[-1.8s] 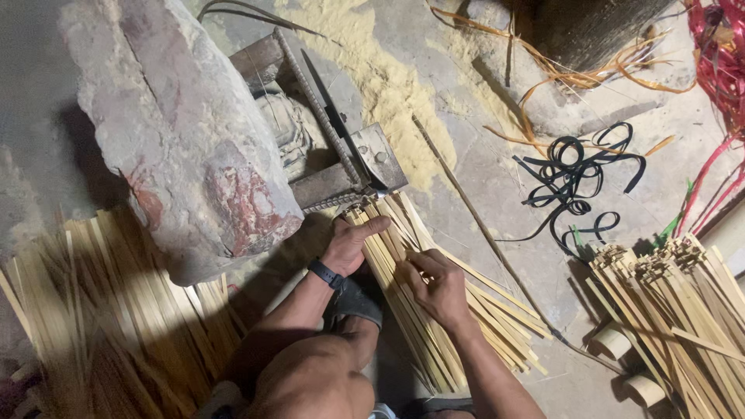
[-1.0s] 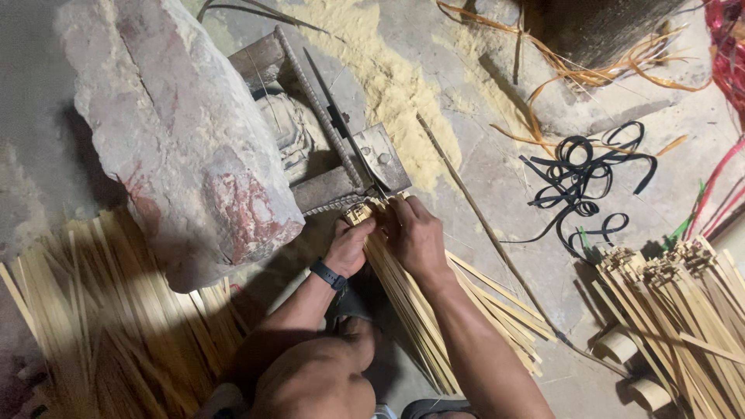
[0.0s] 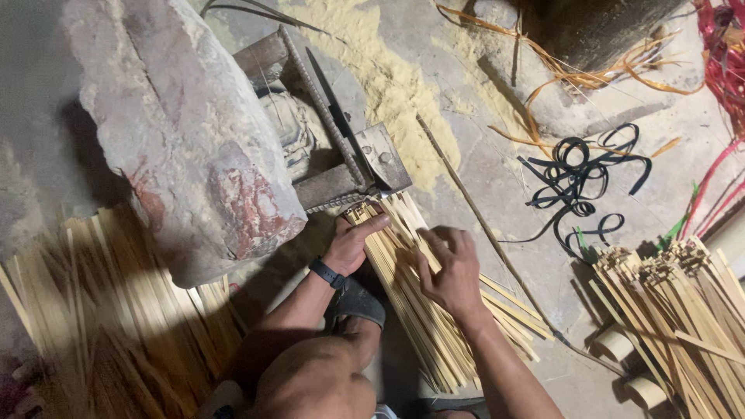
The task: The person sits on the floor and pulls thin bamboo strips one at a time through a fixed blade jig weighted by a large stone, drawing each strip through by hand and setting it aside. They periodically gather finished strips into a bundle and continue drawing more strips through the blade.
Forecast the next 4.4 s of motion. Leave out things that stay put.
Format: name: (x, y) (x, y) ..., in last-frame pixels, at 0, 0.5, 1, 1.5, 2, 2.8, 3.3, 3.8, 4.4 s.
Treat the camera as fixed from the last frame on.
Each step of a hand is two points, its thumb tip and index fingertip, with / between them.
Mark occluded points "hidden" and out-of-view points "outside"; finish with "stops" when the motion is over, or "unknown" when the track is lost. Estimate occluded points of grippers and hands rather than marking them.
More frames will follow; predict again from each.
left hand: (384, 221)/(386, 210) (376, 216)/(371, 209) (382, 219)/(385, 213) (381, 223)/(384, 214) (378, 221)/(382, 213) (382, 222)/(386, 217) (388, 223)/(391, 218) (381, 224)/(379, 217) (386, 224)/(388, 220)
right hand: (425, 253)/(424, 235) (388, 221)/(391, 207) (414, 239)/(415, 233) (420, 248)/(422, 230) (386, 215)/(391, 197) (407, 224)/(404, 233) (410, 261)/(410, 251) (405, 231)/(402, 223) (414, 261)/(414, 247)

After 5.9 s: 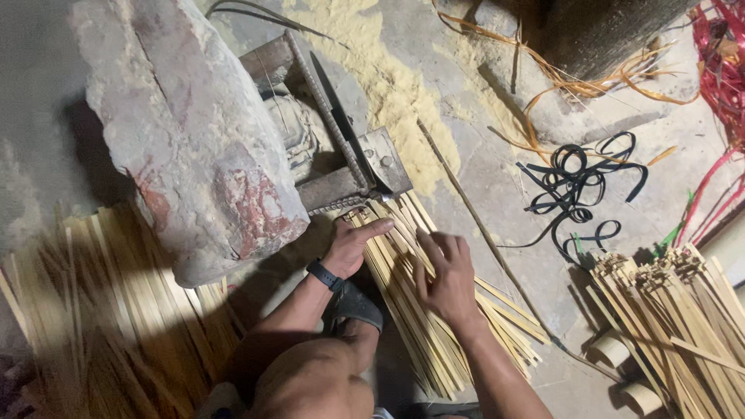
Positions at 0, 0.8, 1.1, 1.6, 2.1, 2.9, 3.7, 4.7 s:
right hand: (421, 260)/(422, 232) (389, 226)/(394, 216) (417, 266)/(422, 240) (405, 248)/(411, 233) (390, 229)/(396, 216) (399, 229)/(398, 216) (406, 226)/(406, 220) (418, 259)/(413, 250)

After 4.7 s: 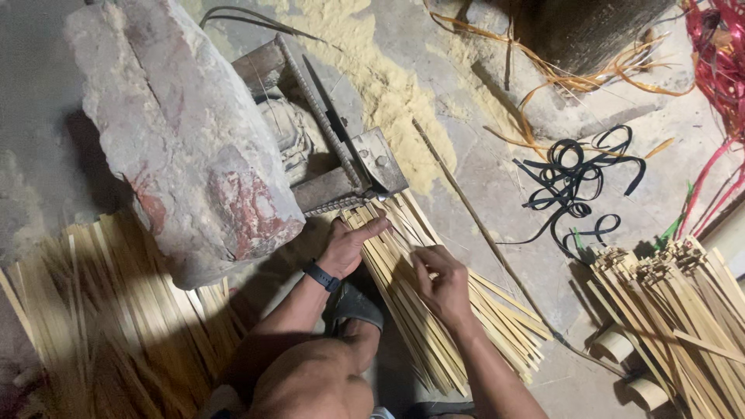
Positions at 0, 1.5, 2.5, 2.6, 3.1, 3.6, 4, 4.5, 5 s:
left hand: (379, 226)/(382, 217) (378, 227)/(350, 223) (384, 226)/(383, 217) (382, 223)/(382, 215) (383, 223)/(380, 222) (378, 227)/(373, 218) (386, 231)/(382, 229) (373, 225)/(373, 216) (384, 228)/(385, 224)
right hand: (416, 258)/(410, 248) (418, 251)/(422, 229) (405, 259)/(403, 251) (413, 256)/(407, 238) (409, 236)/(405, 221) (396, 227)/(392, 226) (405, 265)/(412, 246) (383, 223)/(386, 210) (415, 250)/(410, 238)

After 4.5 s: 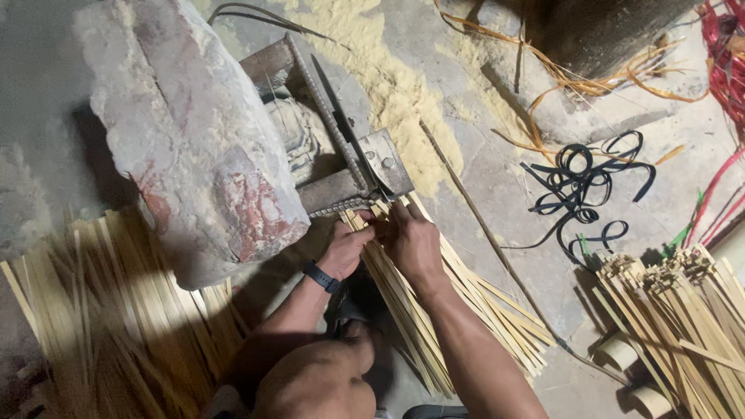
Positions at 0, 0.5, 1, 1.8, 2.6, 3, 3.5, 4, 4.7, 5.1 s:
left hand: (378, 227)/(378, 218) (388, 231)/(390, 226) (384, 230)/(383, 222) (387, 233)/(389, 222) (391, 233)/(391, 224) (385, 231)/(390, 220) (393, 231)/(387, 232) (380, 226)/(384, 225) (384, 229)/(384, 217) (388, 227)/(391, 218)
right hand: (388, 226)/(391, 213) (419, 254)/(415, 241) (424, 266)/(430, 246) (405, 275)/(405, 263) (413, 264)/(421, 240) (403, 236)/(405, 228) (409, 262)/(408, 257) (390, 229)/(394, 204) (393, 236)/(397, 216) (421, 268)/(414, 253)

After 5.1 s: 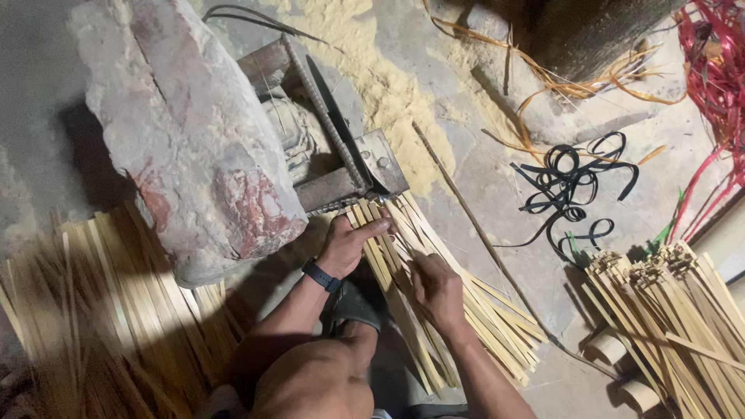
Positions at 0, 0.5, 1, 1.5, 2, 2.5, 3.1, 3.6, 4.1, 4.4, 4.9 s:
left hand: (383, 226)/(386, 217) (375, 223)/(371, 219) (386, 223)/(386, 220) (384, 223)/(384, 225) (385, 224)/(388, 225) (373, 236)/(376, 234) (380, 234)/(385, 227) (388, 234)/(391, 223) (384, 230)/(389, 222) (380, 229)/(376, 228) (380, 222)/(381, 225)
right hand: (416, 265)/(409, 251) (387, 210)/(388, 225) (410, 261)/(408, 251) (415, 249)/(413, 239) (420, 248)/(419, 233) (386, 222)/(390, 205) (391, 235)/(397, 234) (409, 261)/(405, 255) (416, 249)/(415, 240) (410, 245)/(409, 236) (405, 243)/(401, 231)

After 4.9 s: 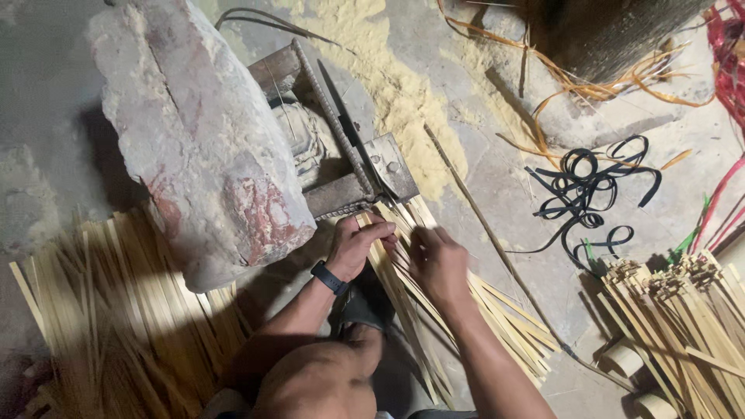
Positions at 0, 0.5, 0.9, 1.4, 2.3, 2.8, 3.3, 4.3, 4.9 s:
loose pile of bamboo strips: (469, 299) (469, 299) (469, 299) (469, 299) (469, 299) (469, 299) (469, 299) (469, 299) (453, 288)
left hand: (389, 226)/(390, 229) (388, 239)/(393, 228) (381, 233)/(382, 228) (381, 237)/(386, 226) (385, 238)/(389, 231) (388, 227)/(393, 221) (386, 224)/(383, 224) (407, 225)/(405, 223) (435, 299)/(437, 308)
right hand: (414, 248)/(410, 235) (405, 241)/(406, 237) (420, 267)/(434, 243) (405, 244)/(409, 236) (401, 235)/(401, 230) (418, 262)/(416, 252) (416, 248)/(415, 236) (420, 256)/(418, 243) (438, 302)/(473, 255)

